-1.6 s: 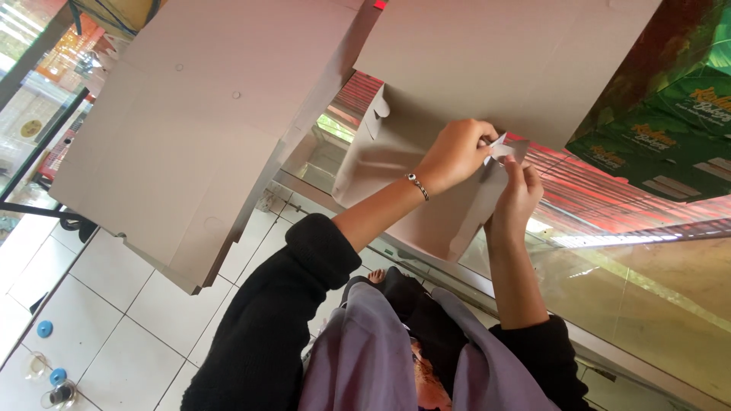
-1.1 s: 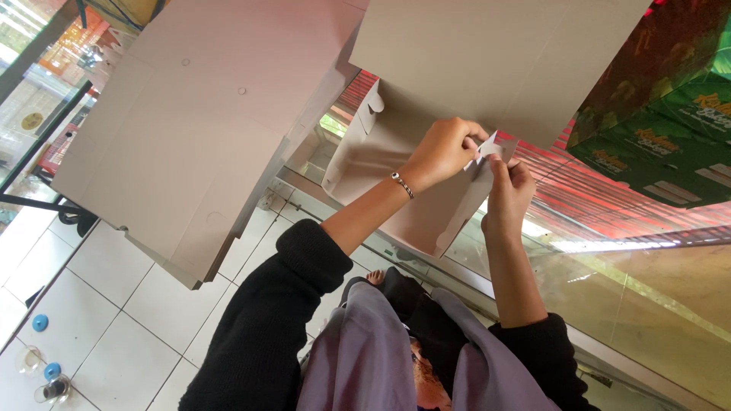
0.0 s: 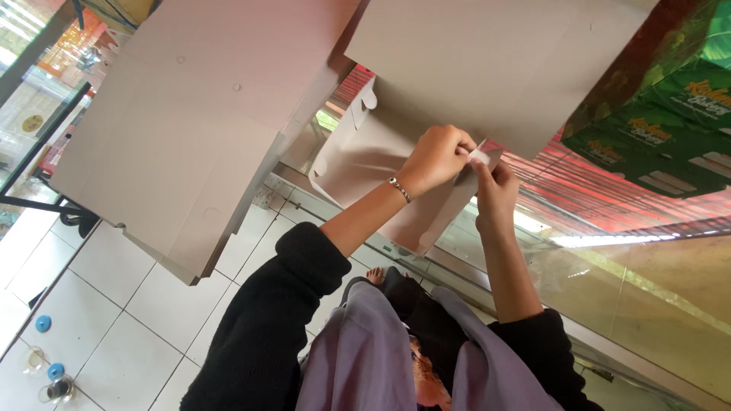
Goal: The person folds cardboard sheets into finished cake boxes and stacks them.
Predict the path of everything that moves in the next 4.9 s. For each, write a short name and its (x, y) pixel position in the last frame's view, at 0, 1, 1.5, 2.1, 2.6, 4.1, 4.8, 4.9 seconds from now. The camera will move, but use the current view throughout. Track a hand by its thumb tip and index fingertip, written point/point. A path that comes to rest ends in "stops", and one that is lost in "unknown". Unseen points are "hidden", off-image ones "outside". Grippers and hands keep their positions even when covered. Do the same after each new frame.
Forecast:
green Kaluna Bakery cake box: (445, 114) (439, 114) (439, 115) (434, 114) (431, 115) (426, 122) (424, 128) (424, 128)
left hand: (470, 156)/(472, 148) (468, 154)/(467, 149) (465, 156)/(465, 151) (456, 149)/(454, 149) (457, 154)/(458, 147) (464, 159)/(459, 150) (465, 181)/(459, 166) (468, 177)/(460, 164)

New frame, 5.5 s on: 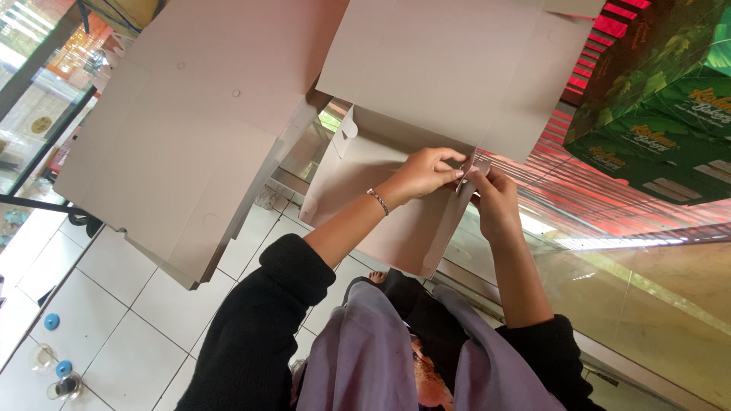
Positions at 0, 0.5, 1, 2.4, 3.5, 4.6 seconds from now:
green Kaluna Bakery cake box: (423, 131) (420, 131) (423, 133) (435, 142) (448, 137) (448, 123)
left hand: (461, 172)/(467, 160) (461, 165)/(456, 170) (461, 165)/(456, 164) (342, 82)/(310, 60) (384, 61)/(380, 27) (394, 82)/(385, 65)
right hand: (473, 168)/(465, 170) (469, 165)/(464, 174) (472, 168)/(473, 173) (492, 165)/(499, 156) (524, 58)/(477, 107) (446, 94)/(454, 81)

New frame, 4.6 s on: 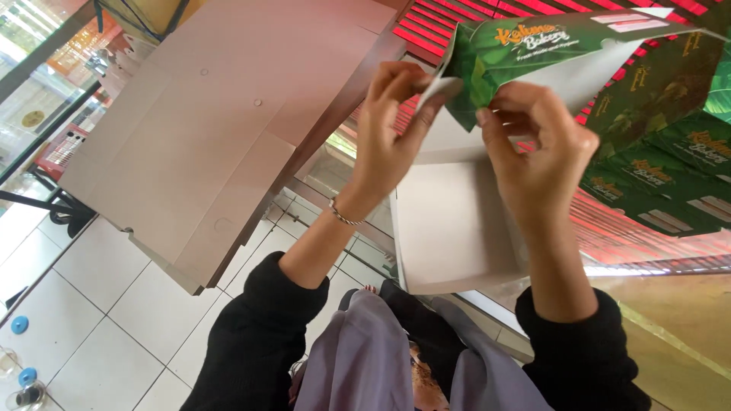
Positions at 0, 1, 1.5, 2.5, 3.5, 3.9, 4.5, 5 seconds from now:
green Kaluna Bakery cake box: (485, 143) (497, 138) (511, 131) (504, 139) (475, 135) (452, 131) (471, 122) (456, 109)
left hand: (436, 100)/(430, 84) (449, 145)/(437, 95) (436, 135)/(424, 98) (437, 127)/(435, 103) (379, 54)/(370, 40) (412, 103)/(395, 88) (468, 117)/(473, 108) (479, 154)/(477, 127)
right hand: (486, 115)/(497, 105) (463, 127)/(464, 115) (462, 115)/(469, 101) (459, 117)/(459, 99) (583, 161)/(629, 154) (547, 154)/(569, 118) (559, 159)/(572, 155) (507, 151)/(518, 160)

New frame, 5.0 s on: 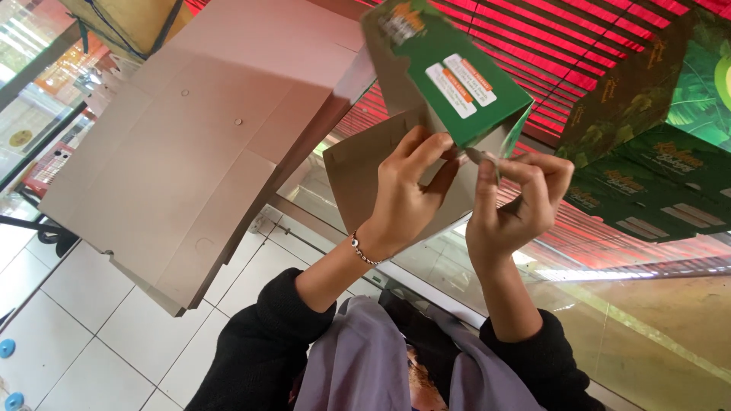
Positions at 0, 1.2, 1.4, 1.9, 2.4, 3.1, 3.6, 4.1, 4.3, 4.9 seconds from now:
green Kaluna Bakery cake box: (432, 120) (417, 128) (411, 130) (413, 138) (417, 143) (433, 164) (429, 171) (405, 191) stops
left hand: (456, 163)/(452, 137) (442, 179)/(453, 149) (450, 167)/(454, 149) (461, 175)/(462, 161) (461, 181)/(478, 171) (363, 176)/(349, 112) (347, 138)/(367, 104) (331, 170)/(338, 142) (340, 184)/(337, 171) (348, 198)/(341, 173)
right hand: (483, 159)/(494, 168) (483, 159)/(498, 164) (472, 164)/(488, 168) (468, 182)/(500, 173) (491, 177)/(512, 174) (513, 145)/(549, 117) (500, 139)/(492, 121) (485, 200)/(471, 169) (492, 203)/(483, 176) (456, 226)/(462, 194)

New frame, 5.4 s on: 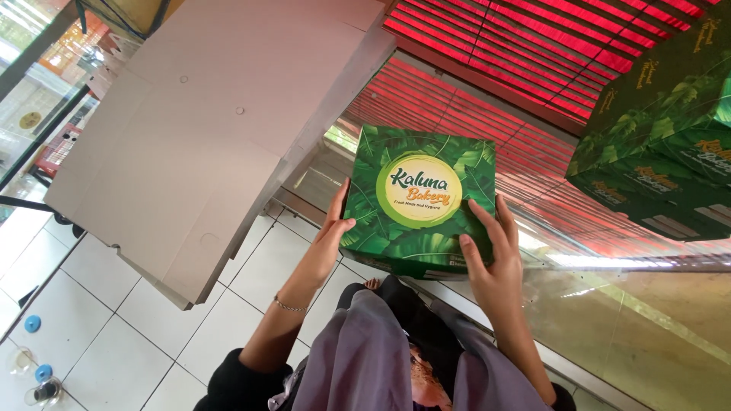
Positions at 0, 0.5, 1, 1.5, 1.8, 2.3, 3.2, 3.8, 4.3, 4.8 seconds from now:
green Kaluna Bakery cake box: (420, 200) (423, 196) (427, 195) (455, 176) (457, 174) (451, 169) (456, 165) outside outside outside
left hand: (351, 224)/(348, 182) (354, 226)/(349, 186) (353, 232)/(351, 188) (398, 238)/(375, 171) (388, 236)/(377, 174) (387, 195)/(378, 163) (396, 202)/(385, 162) (606, 211)/(663, 49) outside outside
right hand: (464, 236)/(472, 205) (467, 240)/(475, 208) (485, 238)/(503, 211) (504, 230)/(514, 208) (501, 227)/(509, 207) (495, 223)/(517, 201) (462, 235)/(520, 199) outside outside outside

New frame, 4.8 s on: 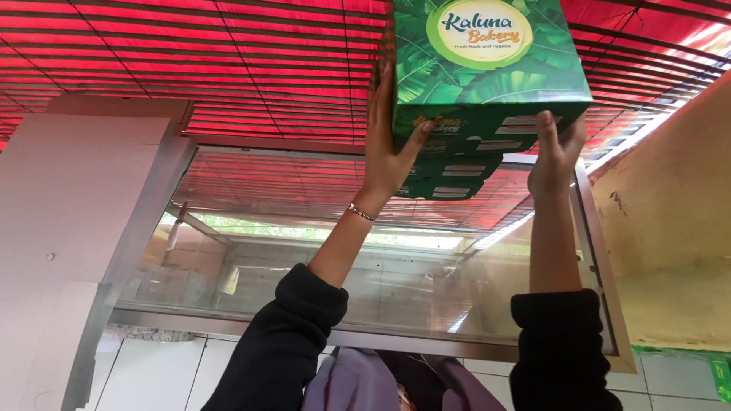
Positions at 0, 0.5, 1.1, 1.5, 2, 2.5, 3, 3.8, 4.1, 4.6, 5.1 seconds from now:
green Kaluna Bakery cake box: (485, 63) (481, 59) (483, 52) (457, 60) (457, 60) hidden hidden hidden hidden hidden hidden
flat cardboard box sheet: (55, 257) (55, 257) (55, 257) (55, 257) (55, 257) (55, 257) (65, 275) (73, 270) (74, 270) stops
left hand: (432, 120)/(389, 66) (417, 112)/(382, 63) (425, 113)/(383, 58) (375, 133)/(317, 76) (165, 272)/(171, 244) (121, 350)/(130, 327) (131, 340)/(144, 317) (132, 348)/(144, 322) (136, 348)/(147, 322) (142, 345)/(153, 321) (145, 342)/(155, 323)
right hand: (545, 113)/(552, 97) (533, 115)/(539, 105) (544, 106)/(552, 94) (563, 138)/(617, 104) (242, 217)/(214, 217) (150, 301)/(139, 301) (144, 291)/(146, 265) (149, 298)/(142, 271) (151, 297)/(145, 266) (155, 283)/(146, 266) (118, 290)/(127, 268)

